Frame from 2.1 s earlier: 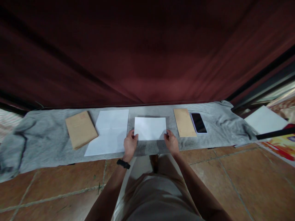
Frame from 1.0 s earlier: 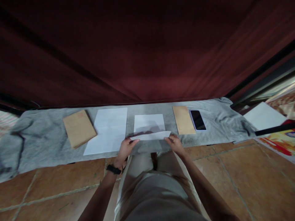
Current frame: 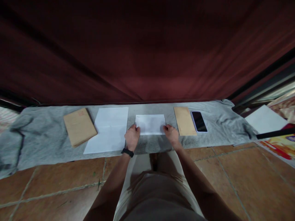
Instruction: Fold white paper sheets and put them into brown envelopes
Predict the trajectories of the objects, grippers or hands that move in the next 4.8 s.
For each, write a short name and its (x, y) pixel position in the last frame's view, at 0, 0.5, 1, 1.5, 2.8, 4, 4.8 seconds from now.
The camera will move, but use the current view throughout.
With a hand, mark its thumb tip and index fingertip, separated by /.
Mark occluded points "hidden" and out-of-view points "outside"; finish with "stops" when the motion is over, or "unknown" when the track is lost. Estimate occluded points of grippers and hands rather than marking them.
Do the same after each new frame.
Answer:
left hand: (138, 128)/(137, 129) (138, 127)/(136, 128) (138, 126)/(136, 127) (138, 125)/(135, 127) (138, 126)/(136, 127) (148, 128)/(148, 122) (143, 130)/(141, 123)
right hand: (164, 127)/(165, 130) (164, 126)/(166, 128) (164, 125)/(166, 126) (164, 125)/(166, 126) (165, 125)/(167, 123) (150, 129)/(150, 122) (160, 129)/(160, 123)

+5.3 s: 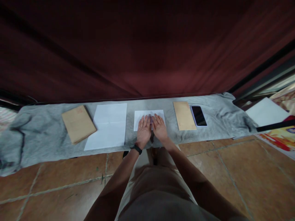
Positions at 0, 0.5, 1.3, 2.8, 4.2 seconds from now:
left hand: (149, 126)/(149, 118) (148, 127)/(146, 119) (141, 128)/(140, 121) (148, 126)/(147, 119) (158, 138)/(157, 130)
right hand: (154, 124)/(152, 117) (154, 125)/(153, 119) (164, 121)/(165, 118) (152, 122)/(151, 116) (156, 130)/(151, 125)

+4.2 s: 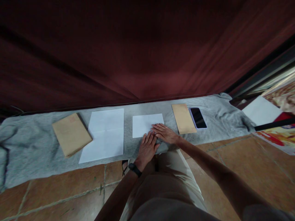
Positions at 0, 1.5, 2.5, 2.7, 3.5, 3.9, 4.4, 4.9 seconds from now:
left hand: (158, 144)/(157, 136) (145, 144)/(140, 134) (142, 129)/(146, 127) (141, 131)/(145, 129) (151, 143)/(151, 135) (150, 141)/(151, 132) (145, 141)/(140, 132) (151, 130)/(147, 122)
right hand: (156, 136)/(151, 130) (164, 132)/(164, 126) (164, 127)/(162, 122) (161, 131)/(161, 127) (158, 135)/(157, 127) (149, 137)/(146, 129) (156, 130)/(155, 122) (156, 130)/(156, 122)

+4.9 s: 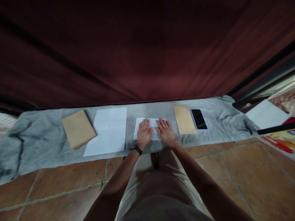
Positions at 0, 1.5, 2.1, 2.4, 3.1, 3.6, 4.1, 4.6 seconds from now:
left hand: (152, 129)/(149, 121) (151, 141)/(150, 131) (147, 142)/(143, 133) (141, 141)/(137, 133) (140, 133)/(137, 131) (138, 133)/(138, 135) stops
right hand: (158, 129)/(157, 121) (155, 145)/(154, 136) (163, 146)/(161, 137) (165, 146)/(164, 137) (163, 148)/(160, 139) (159, 148)/(157, 139) (155, 149)/(153, 140) (164, 149)/(162, 140)

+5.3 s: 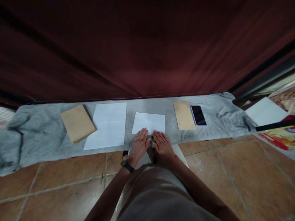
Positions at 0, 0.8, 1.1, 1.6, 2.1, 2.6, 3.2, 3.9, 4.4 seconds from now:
white paper sheet: (149, 123) (149, 123) (149, 123) (148, 124) (149, 123) (149, 122) (153, 122) (153, 130) (152, 123)
left hand: (149, 140)/(149, 132) (149, 133)/(151, 126) (150, 135)/(151, 129) (150, 136)/(152, 129) (137, 129)/(136, 123) (137, 123)/(136, 124) (151, 137)/(154, 136) (141, 138)/(146, 133) (142, 129)/(141, 126)
right hand: (154, 144)/(152, 135) (153, 136)/(151, 129) (152, 135)/(149, 128) (150, 123)/(148, 117) (151, 132)/(148, 126) (152, 131)/(149, 125) (165, 129)/(165, 117) (166, 135)/(161, 130) (164, 128)/(162, 128)

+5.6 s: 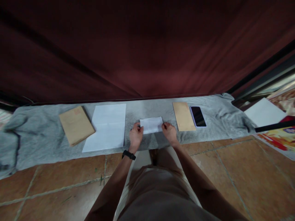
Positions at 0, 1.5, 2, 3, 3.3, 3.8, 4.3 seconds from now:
white paper sheet: (151, 125) (151, 121) stops
left hand: (142, 127)/(140, 124) (142, 125)/(143, 128) (142, 121)/(141, 123) (142, 120)/(140, 122) (142, 120)/(140, 122) (142, 121)/(140, 121) (155, 133)/(151, 123)
right hand: (164, 125)/(163, 128) (162, 123)/(161, 125) (161, 119)/(162, 122) (161, 119)/(162, 121) stops

